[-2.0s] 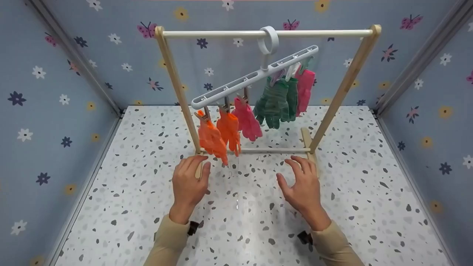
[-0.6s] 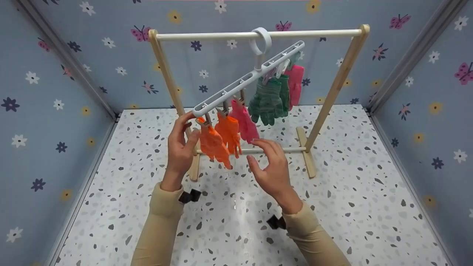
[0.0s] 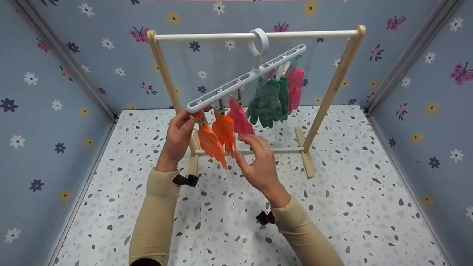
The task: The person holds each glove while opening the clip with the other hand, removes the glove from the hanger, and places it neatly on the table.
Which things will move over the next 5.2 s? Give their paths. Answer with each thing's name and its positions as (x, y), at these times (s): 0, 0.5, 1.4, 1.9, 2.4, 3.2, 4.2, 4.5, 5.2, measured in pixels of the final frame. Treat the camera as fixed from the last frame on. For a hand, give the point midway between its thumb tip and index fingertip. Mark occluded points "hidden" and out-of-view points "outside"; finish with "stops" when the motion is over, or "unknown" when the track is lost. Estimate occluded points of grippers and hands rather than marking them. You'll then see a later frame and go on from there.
orange knit glove: (211, 144) (211, 144) (207, 142) (208, 146) (209, 149) (210, 150) (211, 152) (213, 152) (218, 153)
left hand: (193, 109) (192, 106) (190, 106) (189, 105) (187, 103) (188, 103) (182, 101) (182, 101) (182, 97)
right hand: (231, 141) (217, 140) (202, 131) (202, 129) (200, 130) (201, 131) (207, 135) (207, 135) (213, 135)

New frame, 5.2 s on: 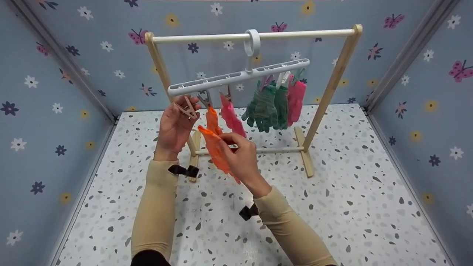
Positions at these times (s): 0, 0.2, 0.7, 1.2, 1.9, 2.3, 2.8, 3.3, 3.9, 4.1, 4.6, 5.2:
orange knit glove: (217, 153) (219, 154) (227, 159) (239, 160) (256, 165) (271, 163) (291, 159) (304, 161) (326, 179) (324, 184) (320, 188) (319, 192)
right hand: (212, 136) (215, 138) (224, 141) (238, 142) (256, 145) (275, 145) (301, 144) (325, 149) (348, 165) (344, 168) (335, 168) (332, 174)

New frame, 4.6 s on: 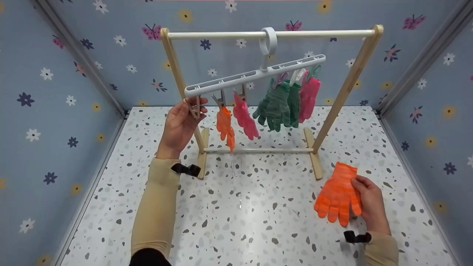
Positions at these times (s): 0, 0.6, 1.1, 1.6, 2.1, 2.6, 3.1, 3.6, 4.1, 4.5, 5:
orange knit glove: (338, 194) (335, 198) (332, 199) (329, 200) (337, 204) stops
right hand: (345, 172) (342, 177) (342, 179) (344, 179) (345, 177) (341, 171) (330, 169) (319, 164) (306, 161) (294, 156) (273, 149)

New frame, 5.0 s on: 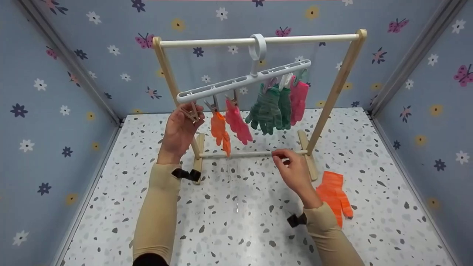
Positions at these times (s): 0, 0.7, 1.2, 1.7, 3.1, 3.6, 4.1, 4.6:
left hand: (186, 105) (187, 107) (186, 107) (188, 108) (193, 104) (201, 102) (206, 100) (205, 100)
right hand: (267, 152) (243, 140) (229, 132) (219, 127) stops

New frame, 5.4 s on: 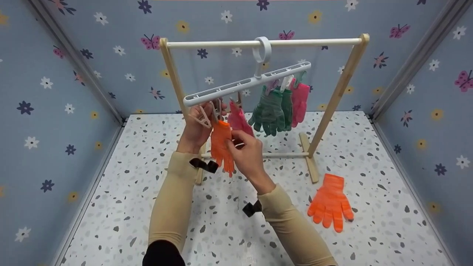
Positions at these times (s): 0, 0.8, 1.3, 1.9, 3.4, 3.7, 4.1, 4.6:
orange knit glove: (222, 146) (221, 149) (224, 153) (232, 156) (252, 170) (258, 173) (269, 181) (284, 189)
right hand: (221, 134) (223, 137) (225, 141) (232, 144) (253, 155) (259, 158) (272, 163) (287, 171)

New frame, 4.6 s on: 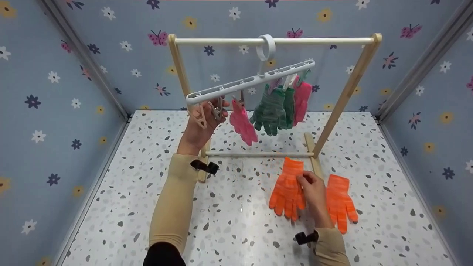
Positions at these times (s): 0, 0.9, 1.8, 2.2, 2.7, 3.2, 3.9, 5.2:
orange knit glove: (288, 188) (303, 205) (305, 205) stops
right hand: (292, 171) (304, 183) (309, 184) (310, 185) (312, 182) (310, 180) (297, 164) (257, 129)

